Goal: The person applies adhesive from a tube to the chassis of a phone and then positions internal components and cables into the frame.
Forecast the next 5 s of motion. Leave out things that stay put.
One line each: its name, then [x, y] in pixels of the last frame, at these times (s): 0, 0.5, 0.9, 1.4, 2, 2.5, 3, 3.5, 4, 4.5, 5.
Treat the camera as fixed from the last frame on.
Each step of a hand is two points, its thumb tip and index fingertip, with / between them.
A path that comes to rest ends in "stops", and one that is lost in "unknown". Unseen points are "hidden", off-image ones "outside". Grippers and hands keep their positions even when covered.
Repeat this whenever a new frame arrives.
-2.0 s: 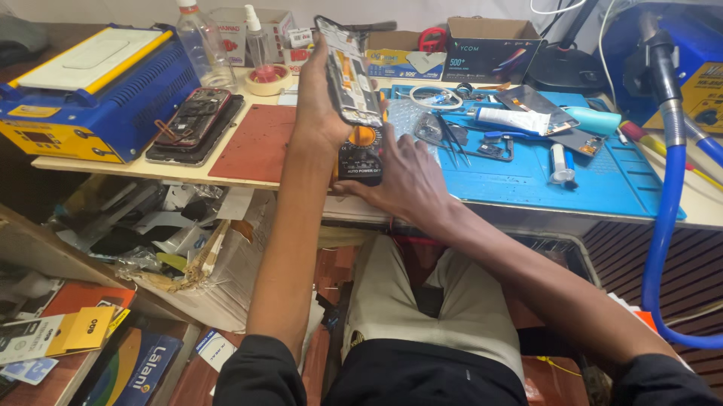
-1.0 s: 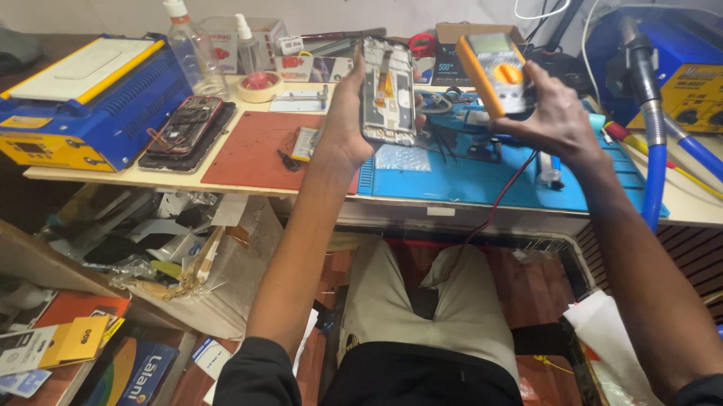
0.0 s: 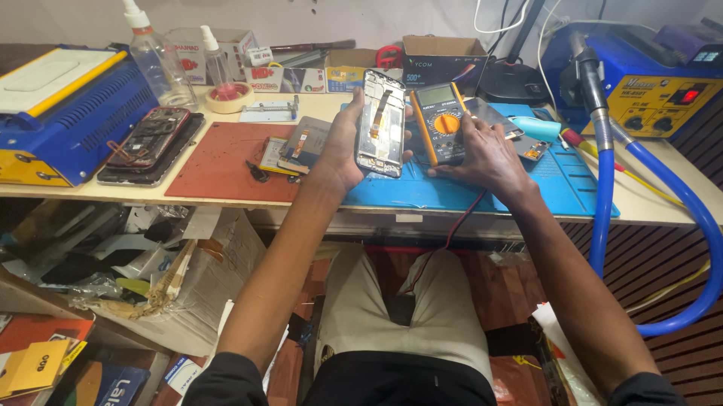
phone chassis with orange flex cable: [381, 123] [344, 98] [300, 98] [317, 104] [266, 95] [239, 98] [248, 114] [260, 119] [259, 119] [239, 102] [242, 105]
orange and black multimeter: [444, 123] [440, 126] [444, 118] [513, 112] [507, 110] stops
flat phone screen panel: [305, 142] [305, 142] [305, 142] [305, 142] [305, 142] [305, 142] [305, 142] [307, 150] [302, 141] [310, 94] [280, 121]
small green wire spool: hidden hidden [332, 131] [332, 131] [332, 131] [324, 134] [338, 126] [345, 135] [351, 142] stops
left hand: [355, 88]/[396, 96] [315, 60]/[357, 66] [269, 64]/[311, 71] [286, 67]/[328, 74] [233, 61]/[274, 67] [203, 59]/[247, 74] [230, 74]/[261, 92] [256, 85]/[269, 103] [260, 85]/[271, 91] [233, 70]/[247, 79] [230, 74]/[244, 80]
right hand: [432, 182]/[468, 117] [425, 184]/[453, 116] [443, 155]/[466, 111] [506, 144]/[526, 108] [404, 157]/[402, 139] [343, 147]/[322, 138] [330, 139]/[324, 125] [329, 128]/[323, 112] [336, 107]/[326, 98] [368, 70]/[363, 66] [358, 82]/[358, 62]

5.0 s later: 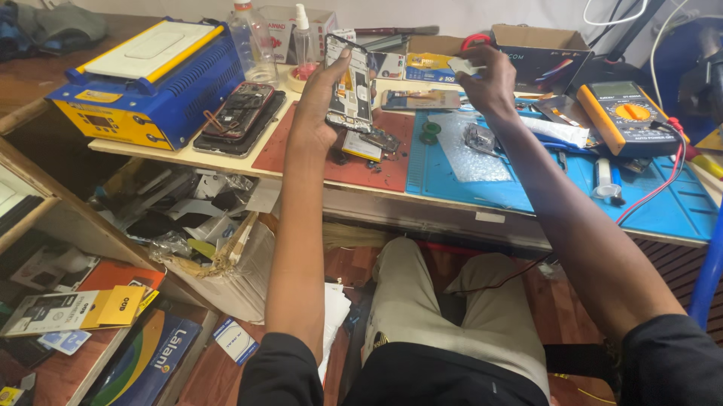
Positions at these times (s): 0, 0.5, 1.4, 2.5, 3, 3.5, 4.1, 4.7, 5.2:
phone chassis with orange flex cable: [349, 85] [346, 82] [341, 81] hidden hidden hidden [341, 234] [357, 283] [369, 288]
right hand: [458, 72]/[462, 51] [409, 141]/[396, 131] [375, 149]/[375, 125] [376, 125]/[380, 121] [388, 175]/[389, 170] [385, 217]/[384, 211] [404, 246]/[392, 240] [409, 276]/[402, 272] [415, 250]/[416, 252]

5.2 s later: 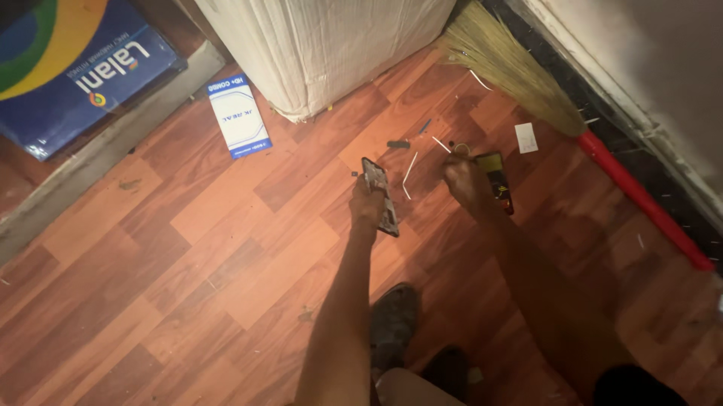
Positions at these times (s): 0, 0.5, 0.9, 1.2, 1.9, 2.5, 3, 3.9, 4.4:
phone chassis with orange flex cable: [381, 197] [381, 220] [357, 202] [380, 168] [422, 44] [462, 4] outside outside outside
left hand: [379, 186]/[367, 173] [386, 211]/[393, 208] [368, 197]/[381, 194] [388, 161]/[405, 153] [432, 26]/[447, 21] outside outside outside outside
right hand: [445, 172]/[444, 174] [404, 215]/[407, 207] [431, 181]/[430, 173] [479, 86]/[476, 82] [476, 56]/[473, 54] [493, 32]/[500, 28] outside outside outside

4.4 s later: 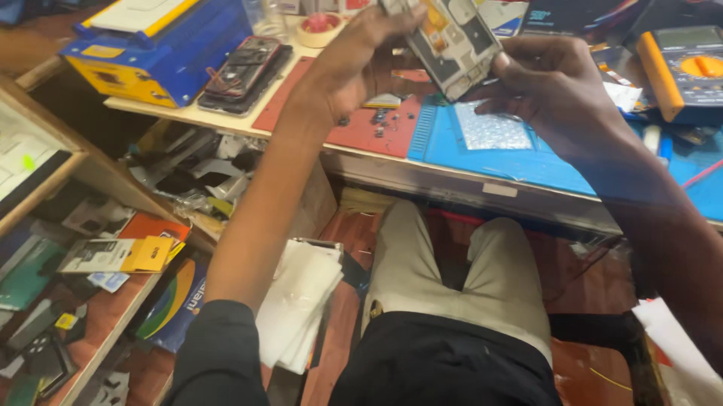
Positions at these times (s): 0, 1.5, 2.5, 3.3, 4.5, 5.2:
phone chassis with orange flex cable: [445, 34] [382, 118] [267, 101] [288, 106] stops
left hand: [409, 9]/[424, 10] [405, 100]/[426, 69] [268, 64]/[271, 30] [291, 57]/[299, 40] [243, 13]/[300, 35] [267, 21]/[308, 39]
right hand: [494, 51]/[468, 50] [452, 64]/[436, 50] [377, 79]/[351, 76] [381, 73]/[367, 52] [372, 96]/[360, 89] [372, 107]/[364, 103]

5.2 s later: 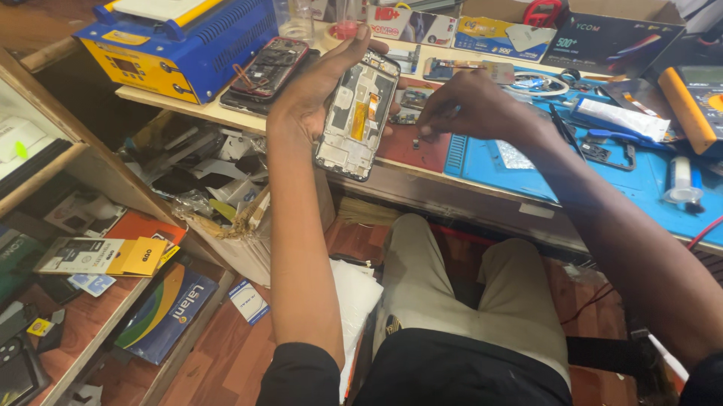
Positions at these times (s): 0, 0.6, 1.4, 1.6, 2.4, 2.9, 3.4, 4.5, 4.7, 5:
phone chassis with orange flex cable: [358, 115] [376, 121] [427, 122] [452, 121] [533, 156] [527, 154] [522, 154] [513, 150] [516, 147] [517, 145]
left hand: [364, 31]/[388, 53] [386, 36]/[409, 61] [433, 31]/[465, 67] [461, 31]/[494, 64] [556, 78]/[574, 97] [547, 72]/[572, 93] [545, 71]/[567, 93] [548, 74]/[560, 91] stops
right hand: [431, 124]/[423, 119] [438, 124]/[433, 118] [468, 125]/[465, 114] [492, 121]/[490, 110] [577, 159]/[574, 145] [574, 154]/[572, 142] [568, 153]/[572, 143] [628, 143]/[620, 129] [702, 139]/[712, 123] [678, 128]/[692, 102]

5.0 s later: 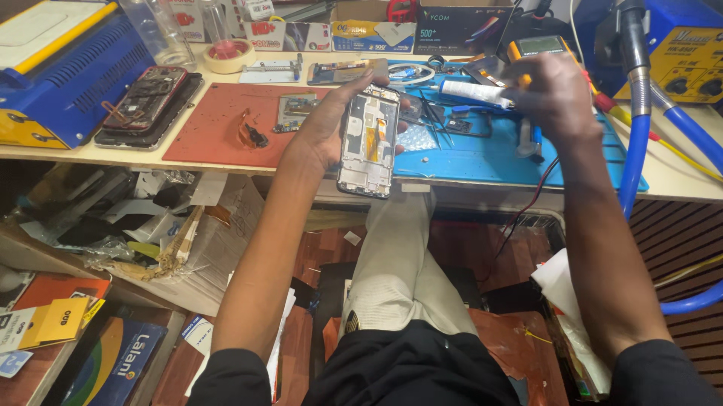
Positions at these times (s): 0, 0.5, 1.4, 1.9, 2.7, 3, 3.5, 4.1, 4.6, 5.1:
phone chassis with orange flex cable: [368, 141] [374, 143] [380, 155] [379, 156] [379, 156] [379, 156] [369, 152] [364, 148] [367, 150] [370, 146]
white adhesive tube: [477, 92] [487, 81] [436, 77] [425, 88] [419, 91] [419, 91] [437, 74] [448, 72] [447, 73] [438, 74]
left hand: [370, 73]/[388, 82] [380, 89]/[398, 82] [393, 119]/[396, 90] [396, 120]/[397, 96] [396, 119]/[399, 96] [396, 119]/[399, 97] [386, 105]/[389, 88] [382, 91]/[386, 87] [382, 96]/[390, 89] [379, 79]/[384, 78]
right hand: [504, 98]/[507, 74] [471, 93]/[477, 59] [463, 69]/[442, 60] [440, 77]/[427, 68] [437, 77]/[425, 69] [436, 77]/[425, 69] [459, 63]/[448, 51] [471, 57]/[459, 52] [472, 56]/[459, 53] [463, 64]/[449, 62]

